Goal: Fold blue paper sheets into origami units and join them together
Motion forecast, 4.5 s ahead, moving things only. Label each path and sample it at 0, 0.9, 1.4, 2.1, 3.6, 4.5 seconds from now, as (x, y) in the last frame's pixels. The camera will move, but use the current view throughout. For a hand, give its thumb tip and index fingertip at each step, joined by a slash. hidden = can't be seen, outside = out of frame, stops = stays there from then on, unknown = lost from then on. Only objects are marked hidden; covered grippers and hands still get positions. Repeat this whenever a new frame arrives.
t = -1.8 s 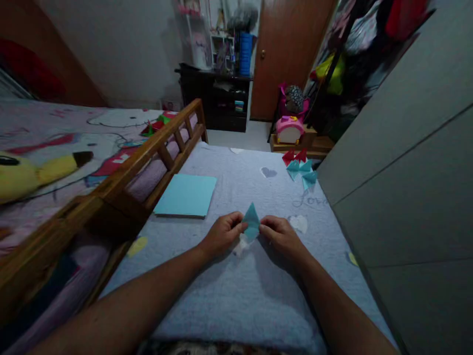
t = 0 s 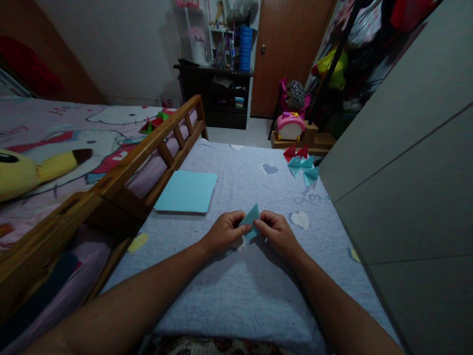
left hand: (255, 227)/(252, 229) (252, 222)/(253, 221) (253, 221)/(253, 215) (253, 222)/(252, 217) (252, 236)/(251, 224) (246, 225)/(247, 225)
right hand: (253, 221)/(259, 231) (255, 220)/(253, 224) (252, 223)/(252, 224) (250, 226)/(251, 225) (252, 229)/(253, 228) (254, 222)/(256, 224)

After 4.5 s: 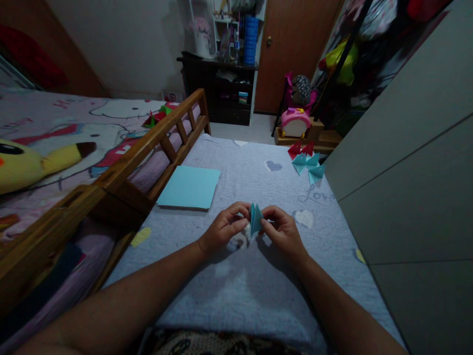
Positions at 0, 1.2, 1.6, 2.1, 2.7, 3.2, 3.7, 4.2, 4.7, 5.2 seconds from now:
light blue folded origami unit: (255, 219) (252, 218) (250, 215) (251, 217) (253, 207) (251, 207) (249, 207) (254, 207) stops
left hand: (250, 222)/(251, 222) (256, 224)/(253, 217) (249, 211)/(244, 203) (248, 211)/(245, 205) (250, 218)/(243, 206) (247, 215)/(243, 200) (248, 215)/(242, 199) (249, 216)/(246, 202) (247, 216)/(244, 205) (247, 217)/(247, 210)
right hand: (258, 219)/(260, 221) (255, 221)/(256, 223) (254, 224)/(256, 224) (261, 217)/(261, 213) (265, 211)/(268, 207) (263, 217)/(263, 213) (257, 221)/(261, 215) stops

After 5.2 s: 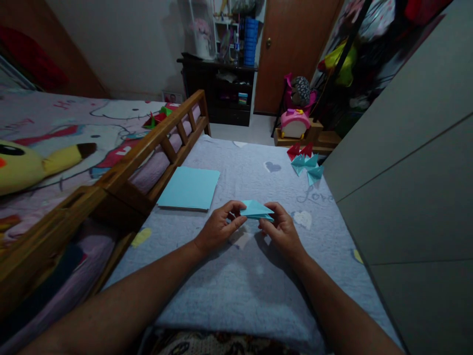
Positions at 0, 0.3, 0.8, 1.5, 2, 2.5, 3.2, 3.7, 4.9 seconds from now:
light blue folded origami unit: (255, 210) (257, 210) (257, 216) (257, 215) (254, 215) (254, 217) stops
left hand: (246, 218)/(246, 211) (246, 218)/(247, 207) (251, 232)/(250, 208) (255, 235)/(249, 221) (253, 233)/(249, 213) (252, 230)/(252, 215) (251, 225)/(254, 219) (250, 224)/(256, 221) (249, 228)/(254, 224)
right hand: (259, 220)/(261, 213) (259, 220)/(262, 211) (260, 222)/(263, 213) (253, 229)/(257, 219) (257, 224)/(255, 221) (259, 223)/(255, 222) (257, 225)/(256, 223) (261, 223)/(256, 224) (260, 229)/(256, 224)

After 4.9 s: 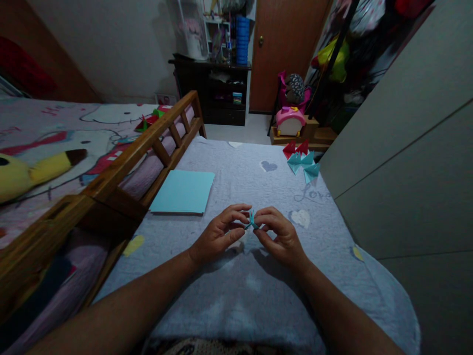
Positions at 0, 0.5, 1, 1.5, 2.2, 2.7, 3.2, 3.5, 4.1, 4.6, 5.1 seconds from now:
left hand: (244, 231)/(250, 227) (246, 236)/(249, 228) (244, 235)/(248, 227) (243, 234)/(248, 227) (241, 223)/(246, 224) (242, 220)/(243, 220) (247, 230)/(244, 219) (249, 227)/(243, 223) (249, 228)/(245, 227) (249, 229)/(245, 228) (248, 231)/(243, 216)
right hand: (256, 231)/(251, 227) (256, 232)/(254, 228) (258, 235)/(253, 218) (257, 235)/(255, 221) (256, 234)/(250, 221) (258, 227)/(253, 222) (259, 222)/(257, 223) stops

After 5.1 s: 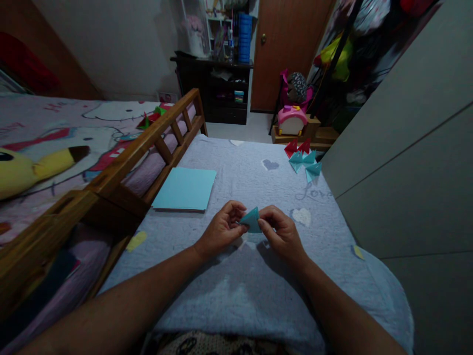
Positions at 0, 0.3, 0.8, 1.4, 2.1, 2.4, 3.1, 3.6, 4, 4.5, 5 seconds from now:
light blue folded origami unit: (251, 220) (250, 220) (249, 219) (248, 219) (248, 218) (249, 216) (255, 215) (252, 210) (252, 213) (248, 221) (249, 221)
left hand: (250, 228)/(245, 213) (251, 231)/(252, 221) (251, 231)/(252, 225) (249, 228)/(253, 225) (250, 227)/(251, 227) (252, 227)/(251, 224) (255, 229)/(250, 233) (251, 227)/(251, 222) (246, 222)/(255, 217) (253, 227)/(252, 208) (254, 229)/(251, 210)
right hand: (259, 220)/(257, 224) (259, 221)/(257, 224) (258, 221)/(256, 224) (259, 223)/(260, 221) (259, 223)/(258, 221) (256, 229)/(254, 214) (250, 226)/(249, 225) (259, 220)/(262, 212) (261, 219)/(258, 219) (257, 224)/(254, 227) (257, 223)/(254, 226)

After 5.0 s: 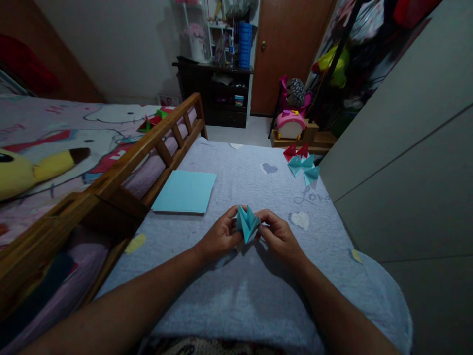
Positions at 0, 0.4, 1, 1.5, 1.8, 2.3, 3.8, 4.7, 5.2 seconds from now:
left hand: (253, 232)/(250, 213) (252, 230)/(242, 213) (250, 224)/(246, 223) (247, 223)/(245, 223) (247, 224)/(244, 224) (247, 224)/(245, 224) (247, 222)/(251, 217) (252, 227)/(245, 232) (249, 221)/(246, 218)
right hand: (256, 226)/(253, 230) (256, 226)/(254, 229) (257, 226)/(256, 227) (254, 226)/(256, 218) (255, 228)/(253, 223) (256, 227)/(252, 225) (253, 227)/(252, 221) (250, 227)/(249, 231) (252, 226)/(248, 218)

